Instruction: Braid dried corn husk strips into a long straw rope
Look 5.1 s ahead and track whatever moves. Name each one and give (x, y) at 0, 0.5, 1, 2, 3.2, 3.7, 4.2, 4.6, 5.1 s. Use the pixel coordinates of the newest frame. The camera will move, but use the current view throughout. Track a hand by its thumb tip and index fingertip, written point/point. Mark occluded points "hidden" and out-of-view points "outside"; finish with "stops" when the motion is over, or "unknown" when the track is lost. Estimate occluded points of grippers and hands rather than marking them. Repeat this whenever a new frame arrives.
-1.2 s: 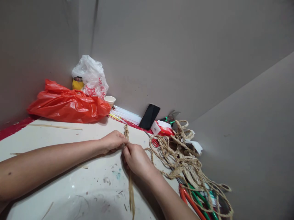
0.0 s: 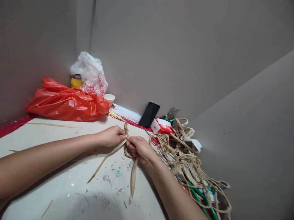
left hand: (125, 138)/(124, 144) (122, 148)/(123, 148) (126, 136)/(120, 142) (126, 140)/(124, 144) (129, 139)/(125, 145) (124, 140)/(121, 145) (119, 161)/(123, 161) (124, 133)/(121, 138) (125, 141)/(123, 148)
right hand: (126, 138)/(129, 145) (124, 140)/(132, 146) (128, 138)/(131, 143) (127, 144)/(129, 152) (124, 136)/(126, 147) (124, 137)/(126, 145) (122, 140)/(127, 146) (126, 138)/(129, 143) (123, 143)/(125, 150)

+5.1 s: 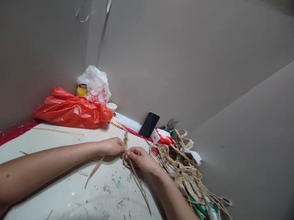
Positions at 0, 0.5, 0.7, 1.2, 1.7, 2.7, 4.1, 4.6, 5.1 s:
thin dried corn husk strip: (58, 131) (58, 131) (58, 131) (58, 131) (58, 131) (58, 131) (79, 134) (103, 157) (103, 176)
left hand: (127, 150)/(125, 157) (126, 151)/(123, 156) (126, 150)/(124, 156) (130, 149)/(127, 152) (126, 152)/(124, 156) (126, 143)/(125, 146) (79, 134)/(76, 135) (116, 156)/(118, 155) (101, 145)/(98, 144)
right hand: (125, 152)/(127, 159) (128, 153)/(128, 161) (123, 155)/(121, 164) (134, 142)/(133, 147) (126, 148)/(132, 157) (128, 148)/(130, 152) (129, 150)/(132, 153) (129, 148)/(128, 153) (126, 148)/(129, 156)

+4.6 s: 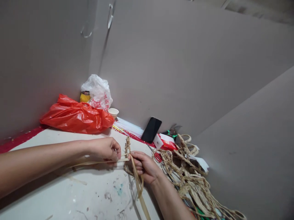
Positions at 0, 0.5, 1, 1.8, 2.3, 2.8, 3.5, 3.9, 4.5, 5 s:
thin dried corn husk strip: (105, 162) (105, 182) (100, 174) (104, 176) (109, 180) (116, 184) (117, 189) (116, 191) (118, 186) (121, 180)
left hand: (118, 162)/(119, 161) (103, 150)/(100, 149) (124, 159)/(123, 160) (125, 155)/(122, 159) (124, 148)/(124, 149) (128, 152)/(127, 152) (132, 151)/(127, 153) (130, 151)/(124, 154) stops
right hand: (131, 153)/(130, 158) (128, 154)/(131, 162) (128, 157)/(127, 161) (127, 153)/(132, 162) (128, 153)/(134, 160) (129, 152)/(133, 159) (128, 151)/(127, 158) (128, 153)/(130, 161) (142, 154)/(144, 161) (137, 155)/(138, 158)

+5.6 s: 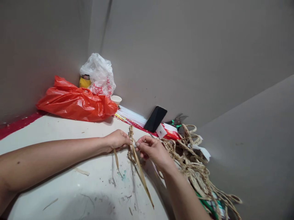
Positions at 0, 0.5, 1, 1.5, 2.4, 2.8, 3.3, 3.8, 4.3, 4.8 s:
thin dried corn husk strip: (139, 149) (143, 171) (138, 174) (139, 174) hidden hidden hidden hidden hidden hidden
left hand: (134, 143)/(129, 144) (133, 143)/(129, 145) (134, 144)/(130, 145) (135, 143)/(131, 145) (134, 144)/(132, 143) (134, 143)/(130, 143) (131, 141)/(129, 140) (132, 143)/(130, 140) (133, 141)/(132, 140) (129, 140)/(133, 140)
right hand: (135, 143)/(139, 145) (131, 147)/(133, 153) (134, 149)/(133, 154) (135, 146)/(134, 142) (135, 145)/(134, 147) (133, 148)/(127, 147) (143, 135)/(139, 134) (130, 140)/(129, 148) (132, 140)/(136, 149) (130, 141)/(135, 148)

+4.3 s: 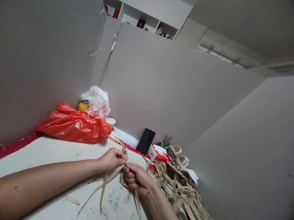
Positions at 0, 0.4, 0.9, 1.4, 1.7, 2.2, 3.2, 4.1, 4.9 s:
left hand: (127, 163)/(126, 163) (122, 162)/(126, 163) (121, 165)/(127, 166) (124, 165)/(128, 167) (124, 175)/(129, 172) (126, 164)/(128, 160) (126, 169)/(124, 174) (125, 169)/(121, 171) (129, 167)/(124, 171)
right hand: (125, 163)/(129, 172) (124, 163)/(128, 171) (123, 165)/(125, 171) (123, 166)/(124, 173) (124, 164)/(130, 172) (127, 165)/(131, 170) (126, 171)/(129, 177) (120, 170)/(119, 181) (125, 161)/(124, 173)

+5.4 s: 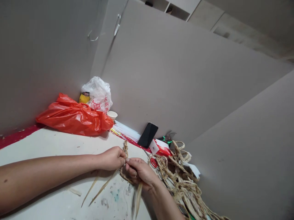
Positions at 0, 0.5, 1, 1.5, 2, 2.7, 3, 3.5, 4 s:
left hand: (124, 162)/(126, 168) (123, 170)/(126, 170) (125, 156)/(124, 163) (126, 162)/(124, 170) (125, 164)/(124, 170) (129, 163)/(127, 166) (130, 163)/(125, 164) (130, 164)/(125, 166) (128, 164)/(124, 163)
right hand: (126, 157)/(128, 168) (122, 161)/(127, 172) (126, 161)/(125, 165) (125, 165)/(125, 174) (129, 167)/(129, 175) (129, 168)/(132, 181) (127, 169)/(131, 174) (132, 161)/(133, 159) (123, 170)/(128, 165)

